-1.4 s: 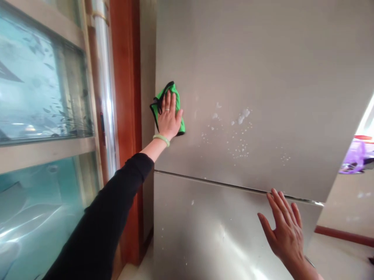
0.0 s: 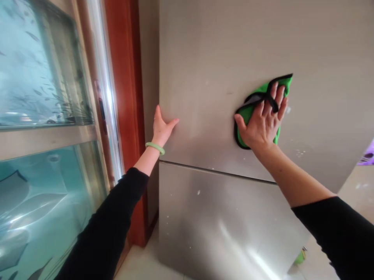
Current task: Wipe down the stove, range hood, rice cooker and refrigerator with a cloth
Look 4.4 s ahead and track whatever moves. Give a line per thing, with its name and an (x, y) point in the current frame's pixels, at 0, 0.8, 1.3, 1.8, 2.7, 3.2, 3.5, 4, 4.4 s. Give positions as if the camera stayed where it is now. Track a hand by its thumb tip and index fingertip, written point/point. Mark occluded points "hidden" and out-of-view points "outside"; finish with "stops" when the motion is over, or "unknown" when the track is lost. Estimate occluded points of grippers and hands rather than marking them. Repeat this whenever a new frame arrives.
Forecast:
green cloth with black trim: (263, 113) (187, 77) (176, 73) (178, 80) (189, 96) (198, 119) (185, 70) (167, 143) (172, 138)
left hand: (177, 120)/(159, 102) (171, 128)/(166, 121) (171, 129)/(167, 125) (170, 129)/(166, 125) (168, 130)/(162, 124) (167, 130)/(162, 124) (167, 131)/(162, 125) (168, 133)/(160, 123) (181, 134)/(173, 121)
right hand: (233, 113)/(252, 91) (175, 89)/(172, 69) (161, 90)/(161, 72) (167, 97)/(161, 78) (181, 107)/(175, 89) (188, 125)/(179, 109) (174, 83)/(170, 59) (156, 151)/(141, 139) (168, 141)/(148, 132)

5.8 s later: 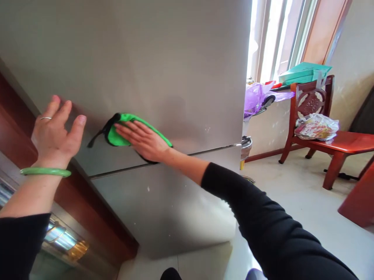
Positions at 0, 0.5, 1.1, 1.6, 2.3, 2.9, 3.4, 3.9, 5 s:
green cloth with black trim: (137, 136) (240, 120) (128, 144) (101, 158) (206, 88) (185, 94) (236, 58) (233, 131) (173, 90)
left hand: (85, 118)/(74, 95) (93, 120)/(69, 102) (87, 122)/(74, 105) unknown
right hand: (133, 144)/(119, 130) (230, 125)/(244, 106) (118, 157)/(113, 140) (91, 168)/(85, 164) (197, 93)/(201, 72) (178, 102)/(177, 85) (222, 62)/(239, 39) (225, 126)/(235, 116) (155, 102)/(156, 76)

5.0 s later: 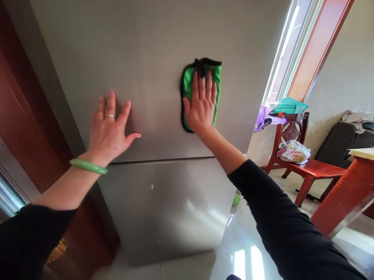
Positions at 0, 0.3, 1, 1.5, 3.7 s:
green cloth with black trim: (201, 93) (173, 131) (203, 133) (198, 126) (246, 133)
right hand: (182, 100)/(188, 77) (165, 139)/(160, 119) (190, 136)/(192, 117) (189, 133)/(189, 115) (243, 130)/(249, 121)

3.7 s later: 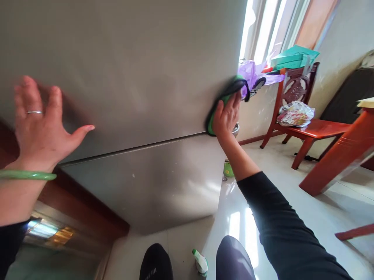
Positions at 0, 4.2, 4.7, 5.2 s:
green cloth with black trim: (227, 103) (94, 180) (163, 167) (107, 194)
right hand: (221, 100)/(229, 87) (212, 203)/(206, 195) (186, 218)/(180, 219) (190, 223)/(184, 227)

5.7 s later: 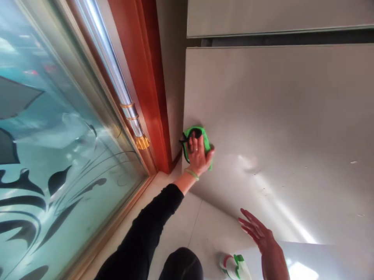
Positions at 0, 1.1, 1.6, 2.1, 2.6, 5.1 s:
green cloth with black trim: (197, 146) (248, 153) (300, 164) (353, 187) outside (277, 225)
left hand: (216, 145)/(202, 129) (285, 163)/(253, 139) (349, 190)/(306, 162) (373, 215)/(358, 197) outside (229, 206)/(228, 204)
right hand: (270, 228)/(247, 215) (290, 253)/(255, 236) (335, 272)/(283, 246) (355, 273)/(297, 244) (371, 277)/(321, 251) (247, 204)/(249, 202)

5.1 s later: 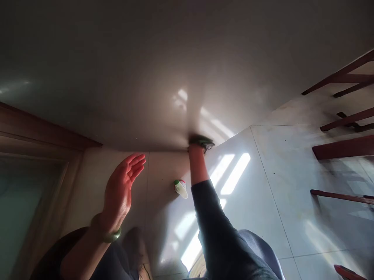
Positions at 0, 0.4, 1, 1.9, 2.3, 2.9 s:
green cloth with black trim: (202, 143) (166, 97) (213, 116) (166, 135) (220, 131) (141, 140)
left hand: (128, 159)/(138, 154) (128, 159)/(138, 156) (70, 179)/(98, 164) (55, 171)/(76, 159) (51, 172)/(74, 162) (35, 181)/(62, 169)
right hand: (177, 140)/(180, 136) (143, 112)/(152, 106) (203, 111)/(239, 99) (164, 142)/(159, 137) (203, 136)/(211, 122) (141, 148)/(129, 148)

